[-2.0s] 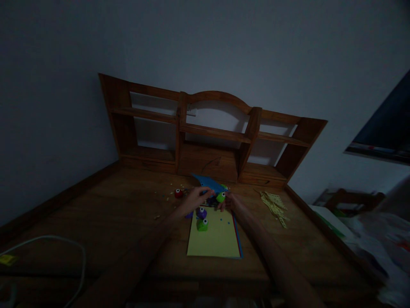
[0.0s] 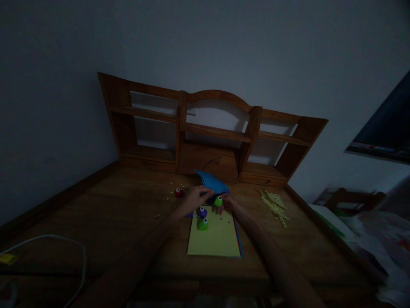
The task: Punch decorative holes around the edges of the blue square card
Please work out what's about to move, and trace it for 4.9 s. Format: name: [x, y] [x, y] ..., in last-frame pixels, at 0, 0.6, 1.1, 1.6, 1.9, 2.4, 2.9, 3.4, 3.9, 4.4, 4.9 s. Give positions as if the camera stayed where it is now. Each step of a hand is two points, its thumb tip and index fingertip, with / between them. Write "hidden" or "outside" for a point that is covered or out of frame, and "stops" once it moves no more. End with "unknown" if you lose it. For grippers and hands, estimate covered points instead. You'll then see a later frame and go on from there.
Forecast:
blue square card: [213, 183] [217, 178] [218, 182] [211, 169] [208, 165] [212, 167] [214, 169] [214, 169] [217, 172] stops
green one-eyed craft punch: [218, 202] [219, 202] [228, 192] [227, 190] [226, 188] [222, 189] [221, 191] stops
left hand: [213, 192]/[214, 196] [212, 194]/[211, 200] [209, 188]/[210, 188] [210, 188]/[211, 183] [209, 184]/[210, 181] [210, 186]/[210, 183] [211, 188]/[212, 185] [211, 188]/[213, 185] [212, 190]/[214, 187] [213, 192]/[216, 190] [213, 193]/[216, 191]
right hand: [221, 197]/[218, 205] [222, 197]/[218, 204] [231, 190]/[226, 192] unknown

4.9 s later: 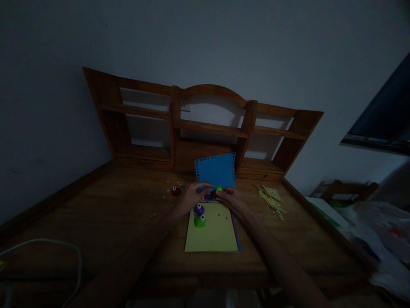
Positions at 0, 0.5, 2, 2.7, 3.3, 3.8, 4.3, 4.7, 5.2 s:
left hand: [209, 189]/[213, 187] [209, 189]/[213, 188] [211, 193]/[214, 192] [210, 192]/[213, 193] [211, 193]/[214, 194] [211, 195]/[214, 195] [212, 195]/[215, 196] [210, 192]/[213, 192] [208, 189]/[212, 189]

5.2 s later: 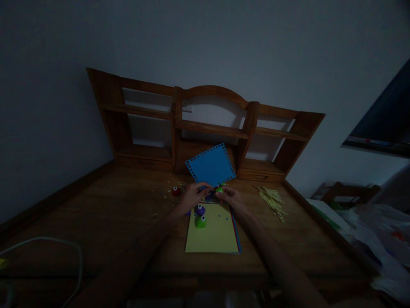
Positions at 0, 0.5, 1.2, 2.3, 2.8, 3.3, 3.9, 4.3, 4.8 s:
left hand: [209, 189]/[213, 189] [209, 190]/[212, 191] [209, 194]/[212, 196] [211, 194]/[214, 195] [210, 192]/[213, 194] [209, 195]/[213, 199] stops

